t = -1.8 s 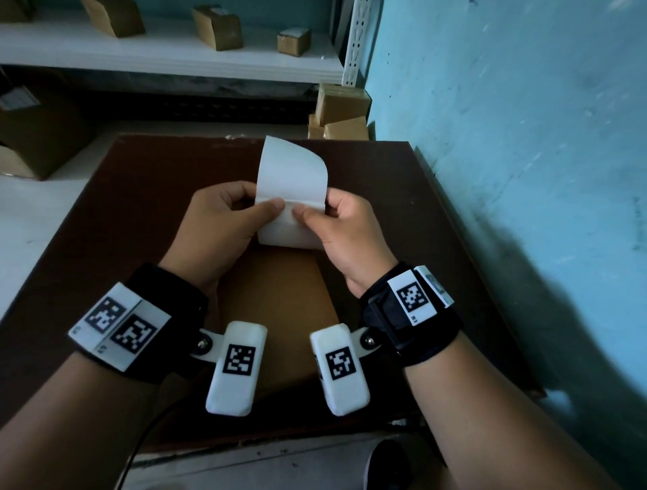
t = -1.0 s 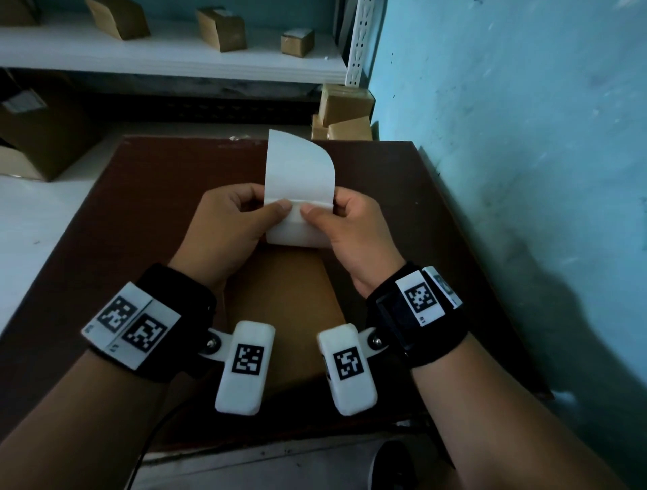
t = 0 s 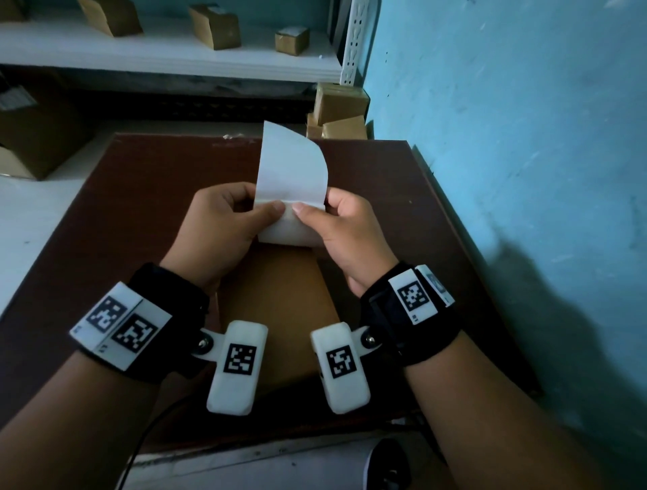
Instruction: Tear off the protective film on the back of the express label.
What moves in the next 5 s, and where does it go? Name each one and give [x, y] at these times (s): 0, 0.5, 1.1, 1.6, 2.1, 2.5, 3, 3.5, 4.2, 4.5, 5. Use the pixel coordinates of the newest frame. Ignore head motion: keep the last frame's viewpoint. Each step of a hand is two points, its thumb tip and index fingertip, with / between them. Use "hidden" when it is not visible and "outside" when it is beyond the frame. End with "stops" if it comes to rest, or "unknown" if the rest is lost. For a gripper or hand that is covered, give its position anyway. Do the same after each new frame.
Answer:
white printed express label: [291, 180] [296, 181] [292, 178] [294, 180] [293, 181] [292, 183] [290, 186] [287, 187] [301, 156] [313, 161] [318, 170]
left hand: [279, 195]/[284, 190] [282, 195]/[287, 191] [280, 200]/[282, 189] [284, 202]/[286, 189] [283, 204]/[285, 189] [284, 203]/[284, 185] [284, 208]/[283, 185] [280, 214]/[283, 183] [284, 222]/[285, 192] [285, 222]/[288, 200] [278, 212]/[281, 192]
right hand: [299, 202]/[294, 195] [298, 205]/[296, 191] [299, 200]/[298, 193] [299, 203]/[300, 188] [301, 206]/[300, 191] [300, 209]/[301, 188] [300, 209]/[299, 192] [297, 209]/[294, 197] [337, 171]/[326, 195] [349, 168]/[332, 189] [352, 170]/[338, 192]

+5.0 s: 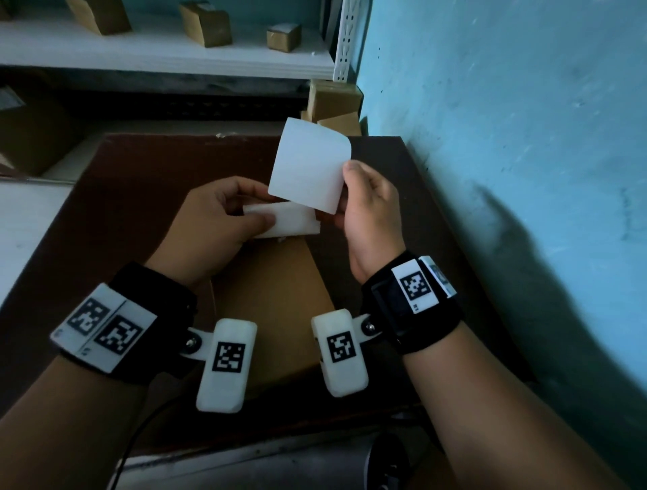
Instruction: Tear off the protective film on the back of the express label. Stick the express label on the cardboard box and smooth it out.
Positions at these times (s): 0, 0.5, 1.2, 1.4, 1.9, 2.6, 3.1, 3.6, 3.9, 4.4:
white printed express label: [310, 167] [320, 164] [296, 185] [279, 196] [276, 189] [266, 141] [270, 229] [278, 244] [275, 229] [283, 213]
white backing film: [283, 219] [205, 158] hidden hidden hidden hidden hidden [143, 219] stops
left hand: [271, 210]/[274, 190] [167, 167]/[167, 155] [227, 177]/[245, 166] [233, 166]/[255, 158] [231, 165]/[245, 178] [226, 159]/[245, 174] [245, 173]/[263, 190] [260, 199]/[264, 212] [247, 186]/[253, 202] [252, 216]/[254, 192]
right hand: [345, 166]/[331, 189] [354, 161]/[343, 187] [329, 175]/[323, 196] [318, 182]/[305, 204] [312, 188]/[301, 213] [328, 165]/[309, 178] [319, 192]/[321, 173] [311, 195]/[310, 180] [295, 199]/[307, 169] [301, 202]/[305, 182]

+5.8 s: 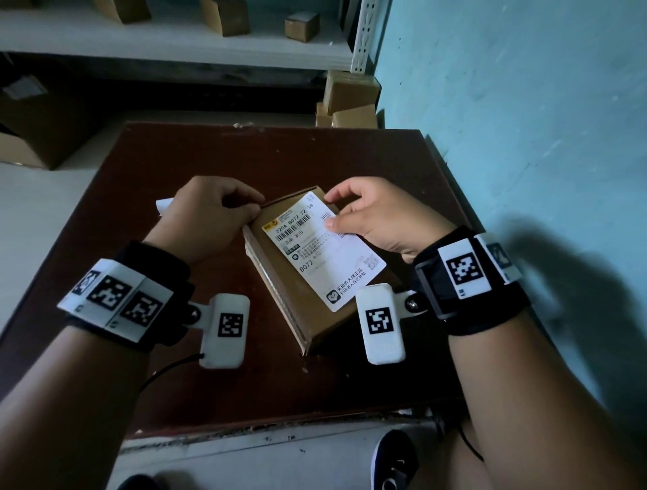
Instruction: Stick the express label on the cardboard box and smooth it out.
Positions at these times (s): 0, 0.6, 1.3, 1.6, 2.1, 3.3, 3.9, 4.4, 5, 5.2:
white printed express label: [322, 250] [319, 247] [318, 250] [320, 248] [319, 247] [302, 275] [299, 276] [300, 276] [297, 268] [295, 257]
brown cardboard box: [316, 265] [319, 265] [318, 266] [318, 266] [318, 266] [301, 291] [298, 292] [299, 292] [297, 285] [296, 274]
left hand: [257, 204]/[264, 197] [260, 204]/[269, 200] [269, 211]/[268, 202] [270, 213]/[279, 209] [268, 212]/[280, 211] [273, 220]/[283, 210] [290, 242]/[284, 204] [290, 236]/[276, 233] [295, 264]/[270, 196] [289, 243]/[255, 186]
right hand: [324, 224]/[323, 204] [320, 221]/[327, 191] [317, 224]/[323, 196] [315, 225]/[323, 195] [316, 221]/[324, 192] [307, 231]/[311, 213] [314, 221]/[314, 221] [308, 229]/[323, 228] [306, 253]/[315, 212] [306, 241]/[316, 198]

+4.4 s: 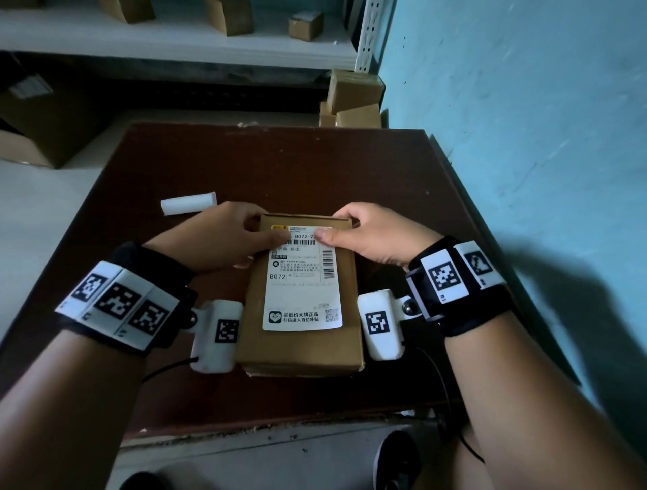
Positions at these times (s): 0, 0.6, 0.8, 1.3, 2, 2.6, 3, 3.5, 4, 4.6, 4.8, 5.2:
white printed express label: [303, 277] [301, 268] [299, 257] [298, 250] [299, 253] [300, 245] [299, 242] [298, 243] [308, 215] [332, 192] [318, 191] [313, 195]
brown cardboard box: [302, 293] [301, 285] [300, 275] [300, 269] [300, 271] [299, 264] [298, 260] [299, 261] [304, 234] [322, 197] [311, 195] [309, 199]
left hand: [294, 236]/[280, 233] [298, 264]/[274, 196] [292, 244]/[259, 185] [291, 252]/[260, 176] [286, 292]/[281, 190] [291, 275]/[312, 235] [280, 269]/[292, 193] [289, 251]/[306, 206] [295, 245]/[273, 167] [306, 242]/[287, 149] [299, 225]/[271, 146] [303, 243]/[265, 143]
right hand: [311, 230]/[326, 228] [310, 253]/[319, 212] [310, 242]/[320, 198] [305, 255]/[315, 194] [309, 287]/[308, 199] [306, 231]/[325, 181] [300, 252]/[334, 183] [298, 271]/[319, 191] [319, 210]/[328, 195] [322, 197]/[353, 174] [312, 234]/[346, 164] [326, 194]/[349, 157]

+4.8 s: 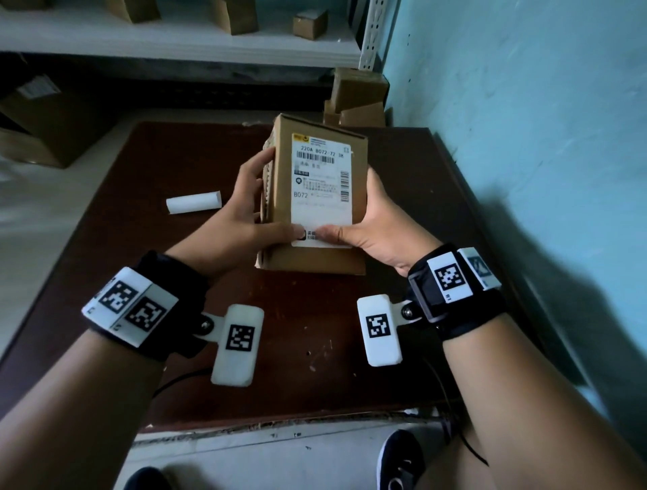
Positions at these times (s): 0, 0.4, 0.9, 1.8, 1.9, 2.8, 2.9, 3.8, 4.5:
white printed express label: [321, 191] [317, 194] [305, 198] [305, 200] [301, 201] [338, 219] [334, 216] [329, 220] [327, 212]
brown cardboard box: [314, 195] [313, 198] [305, 203] [305, 204] [302, 207] [329, 221] [325, 220] [322, 224] [316, 219]
left hand: [303, 224]/[275, 146] [307, 243]/[269, 143] [300, 239]/[260, 146] [298, 247]/[260, 154] [297, 252]/[255, 156] [312, 255]/[292, 148] [311, 247]/[288, 147] [296, 203]/[287, 150] [295, 185]/[285, 146]
right hand: [315, 234]/[350, 164] [329, 194]/[353, 157] [318, 248]/[353, 157] [319, 233]/[354, 157] [317, 245]/[352, 157] [377, 150]/[374, 151] [370, 156]/[370, 150] [339, 166]/[360, 161] [309, 225]/[348, 131]

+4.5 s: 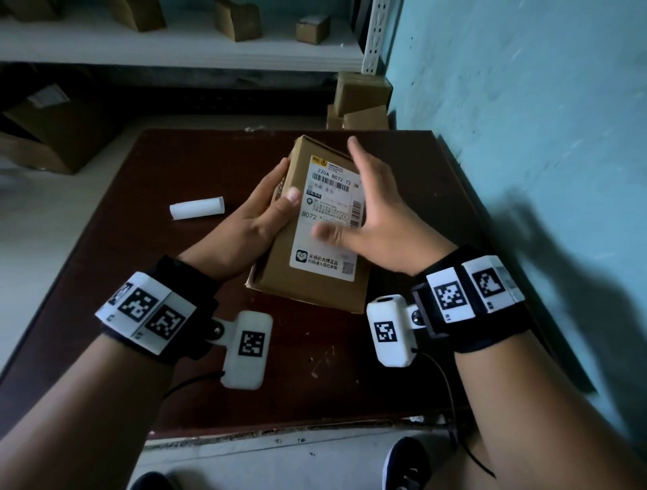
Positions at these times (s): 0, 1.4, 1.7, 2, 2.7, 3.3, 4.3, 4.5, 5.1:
white printed express label: [329, 217] [297, 181] [305, 177] [295, 171] [317, 185] [349, 206] [300, 223] [304, 223] [327, 221]
brown cardboard box: [317, 224] [294, 186] [292, 181] [287, 176] [302, 186] [330, 203] [302, 221] [304, 222] [327, 221]
left hand: [296, 190]/[286, 151] [247, 163]/[219, 147] [262, 156]/[227, 138] [256, 163]/[224, 139] [290, 186]/[243, 131] [327, 218]/[276, 139] [301, 185]/[257, 132] [276, 162]/[259, 136] [330, 223]/[279, 143]
right hand: [310, 230]/[350, 136] [319, 221]/[328, 171] [298, 222]/[332, 168] [327, 211]/[337, 162] [347, 176]/[355, 163] [362, 153]/[369, 154] [314, 199]/[341, 153] [313, 198]/[343, 151] [369, 158]/[359, 165]

